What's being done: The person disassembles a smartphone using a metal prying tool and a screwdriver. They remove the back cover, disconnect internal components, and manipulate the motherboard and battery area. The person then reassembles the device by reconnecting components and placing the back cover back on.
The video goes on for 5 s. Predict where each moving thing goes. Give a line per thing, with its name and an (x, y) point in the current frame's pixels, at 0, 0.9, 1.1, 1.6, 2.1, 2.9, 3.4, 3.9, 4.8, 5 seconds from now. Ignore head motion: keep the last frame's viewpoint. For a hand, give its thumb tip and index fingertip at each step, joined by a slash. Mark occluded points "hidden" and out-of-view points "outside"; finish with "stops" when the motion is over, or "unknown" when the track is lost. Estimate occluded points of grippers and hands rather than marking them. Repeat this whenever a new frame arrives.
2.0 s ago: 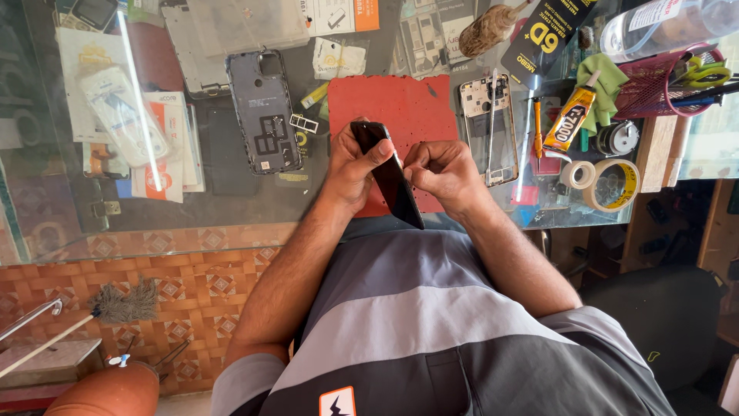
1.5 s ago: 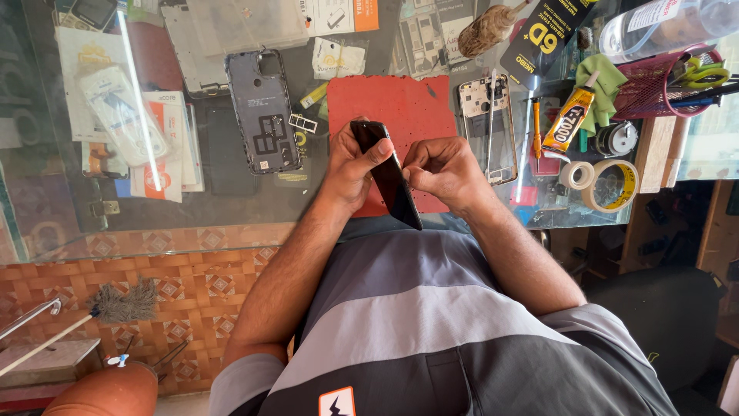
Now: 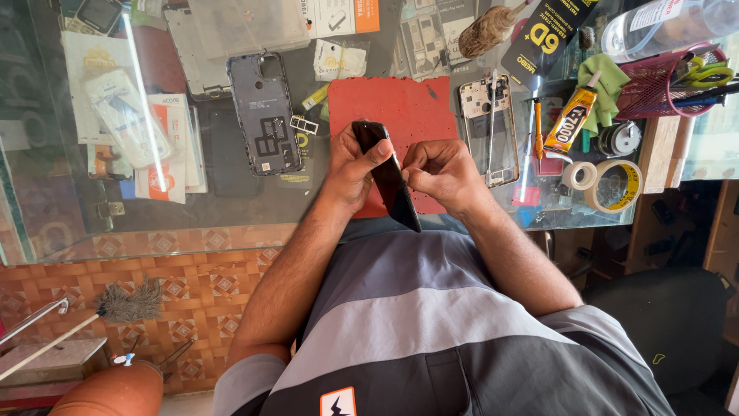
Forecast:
black smartphone with exposed battery: (387, 176) (387, 177) (387, 177) (388, 175) (403, 151) (406, 154) (412, 150) (421, 146) (399, 167) (357, 180)
left hand: (386, 144)/(378, 139) (386, 145)/(379, 140) (387, 146)/(378, 141) (388, 145)/(379, 140) (360, 123)/(387, 117) (380, 129)/(392, 120) (383, 132)/(387, 110) (382, 132)/(385, 119) (380, 137)/(392, 137) (351, 136)/(384, 122)
right hand: (404, 177)/(414, 177) (404, 178)/(414, 178) (404, 178)/(414, 178) (407, 175)/(416, 176) (427, 140)/(426, 137) (427, 136)/(422, 127) (439, 128)/(431, 125) (449, 125)/(445, 121) (427, 147)/(418, 144) (401, 113)/(394, 103)

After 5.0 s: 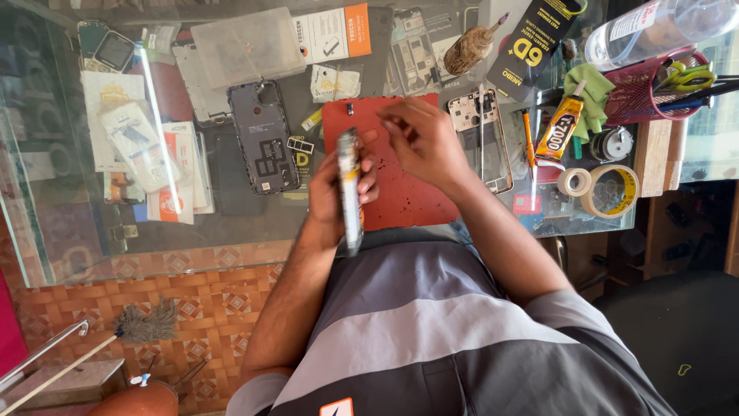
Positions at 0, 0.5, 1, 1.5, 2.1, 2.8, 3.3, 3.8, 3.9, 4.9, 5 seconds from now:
black smartphone with exposed battery: (350, 191) (335, 197) (360, 196) (371, 200) (379, 194) (390, 198) (399, 176) (399, 195) (389, 193) (399, 169) (403, 170)
tiny camera module: (350, 109) (345, 104) (372, 138) (367, 157) (380, 169) hidden hidden hidden hidden hidden hidden
left hand: (342, 149)/(374, 134) (285, 150)/(354, 149) (335, 160)/(361, 142) (375, 166)/(378, 152) (387, 179)/(381, 175) (380, 176)/(391, 160) (392, 178)/(397, 156) (393, 170)/(392, 158) (382, 155)/(382, 148) (387, 202)/(352, 146) (387, 205)/(362, 137)
right hand: (388, 125)/(381, 116) (352, 108)/(353, 99) (387, 134)/(387, 125) (382, 158)/(386, 147) (392, 167)/(399, 156) (395, 164)/(400, 152) (407, 164)/(408, 149) (408, 164)/(406, 138) (407, 165)/(405, 131) (481, 149)/(496, 150) (480, 149)/(490, 151)

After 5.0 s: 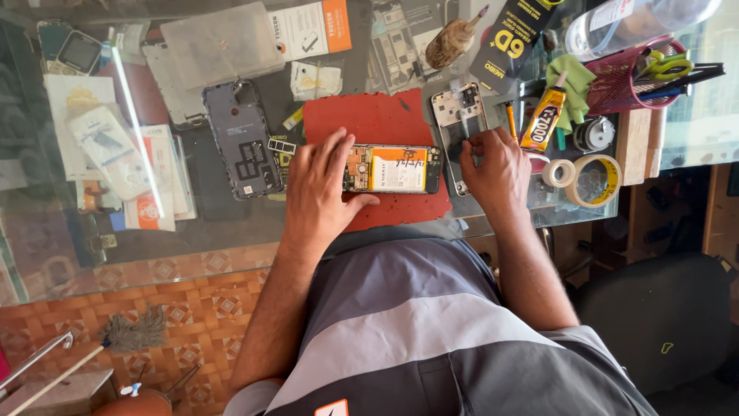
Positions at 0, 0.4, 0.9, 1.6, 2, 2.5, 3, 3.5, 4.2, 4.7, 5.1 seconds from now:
black smartphone with exposed battery: (390, 169) (392, 169) (390, 172) (383, 171) (388, 173) (392, 168) (393, 165) (396, 164) (400, 156) (403, 158) (432, 156)
phone inner midframe: (463, 134) (463, 134) (463, 134) (388, 168) (389, 173) (395, 167) (396, 162) (401, 161) (407, 154) (411, 158) (446, 157)
metal prying tool: (466, 120) (500, 99) (485, 124) (495, 120) stops
left hand: (376, 204)/(346, 136) (377, 198)/(353, 142) (376, 199)/(350, 145) (364, 206)/(334, 143) (356, 203)/(347, 149) (361, 203)/(351, 150) (369, 202)/(352, 151) (373, 197)/(356, 147) (378, 176)/(362, 144) (372, 164)/(379, 149) (406, 167)/(423, 149)
right hand: (465, 143)/(475, 145) (469, 149)/(504, 131) (477, 149)/(489, 138) (391, 206)/(392, 189) (414, 210)/(426, 141) (428, 204)/(430, 142) (426, 198)/(430, 136) (437, 201)/(440, 145) (444, 174)/(435, 151) (445, 158)/(446, 149) (442, 168)/(442, 156)

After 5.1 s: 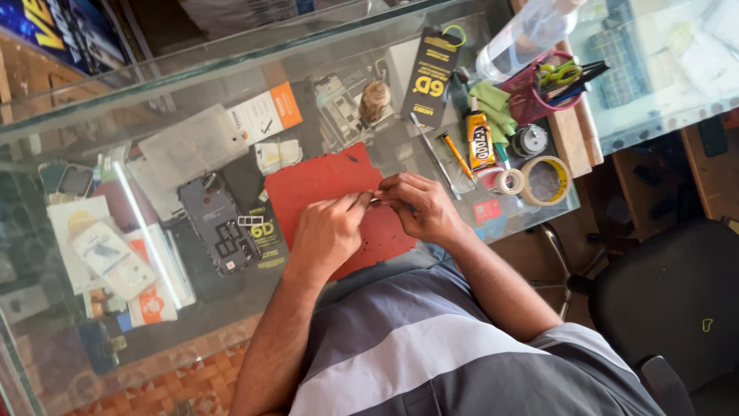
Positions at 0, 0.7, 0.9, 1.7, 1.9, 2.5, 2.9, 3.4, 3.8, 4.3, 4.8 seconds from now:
black smartphone with exposed battery: (376, 198) (389, 205) (382, 205) (338, 225) (344, 225) (363, 213) (364, 213) (349, 216) (338, 231) (329, 239) (331, 229)
phone inner midframe: (376, 199) (391, 206) (383, 205) (339, 226) (345, 226) (365, 212) (367, 213) (351, 217) (342, 232) (326, 245) (327, 231)
left hand: (357, 213)/(368, 194) (352, 216)/(369, 195) (350, 217)/(350, 197) (297, 247)/(305, 224) (339, 233)/(339, 218) (341, 222)/(340, 212) (341, 221)/(345, 211) (351, 233)/(331, 203) (343, 233)/(335, 228) (285, 237)/(289, 244) (274, 221)/(282, 235)
right hand: (389, 205)/(384, 196) (407, 211)/(408, 195) (401, 209)/(399, 194) (376, 220)/(381, 212) (372, 224)/(366, 211) (385, 216)/(377, 199) (377, 217)/(370, 203) (377, 215)/(381, 203) (378, 222)/(372, 205) (338, 261)/(331, 249) (320, 287)/(311, 270)

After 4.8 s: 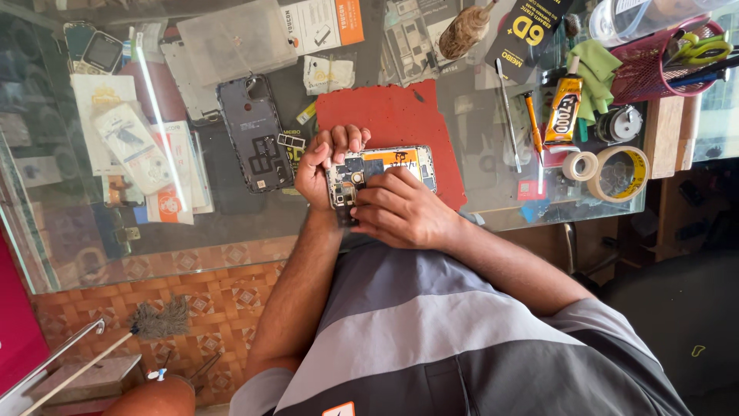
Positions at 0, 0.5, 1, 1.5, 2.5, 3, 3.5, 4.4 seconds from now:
black smartphone with exposed battery: (381, 171) (384, 170) (388, 167) (468, 193) hidden hidden hidden (389, 121)
phone inner midframe: (376, 172) (382, 170) (386, 168) (468, 193) hidden hidden hidden (387, 121)
left hand: (321, 148)/(324, 165) (326, 147)/(329, 165) (329, 137)/(330, 162) (438, 195)/(435, 198) unknown
right hand: (356, 229)/(354, 211) (352, 217)/(348, 196) (361, 214)/(350, 198) (437, 237)/(432, 220) outside outside outside outside

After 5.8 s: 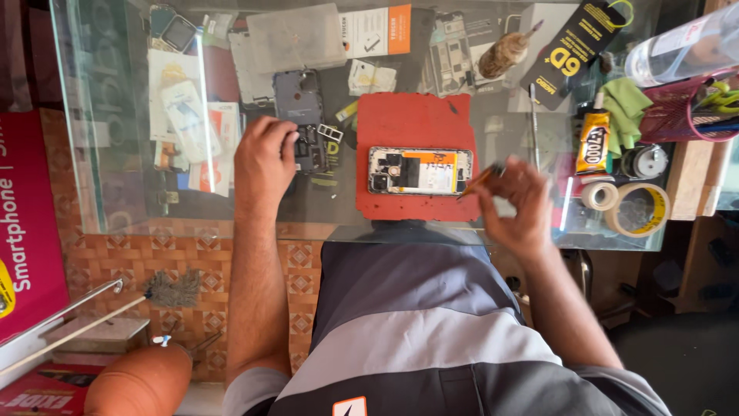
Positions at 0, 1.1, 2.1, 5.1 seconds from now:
orange screwdriver: (483, 179) (440, 206) (391, 189) (388, 173)
left hand: (293, 132)/(291, 126) (377, 196)/(353, 174) (383, 188)/(363, 172) unknown
right hand: (480, 189)/(510, 163) (423, 209)/(444, 198) (395, 195)/(399, 188) (382, 179)/(386, 166)

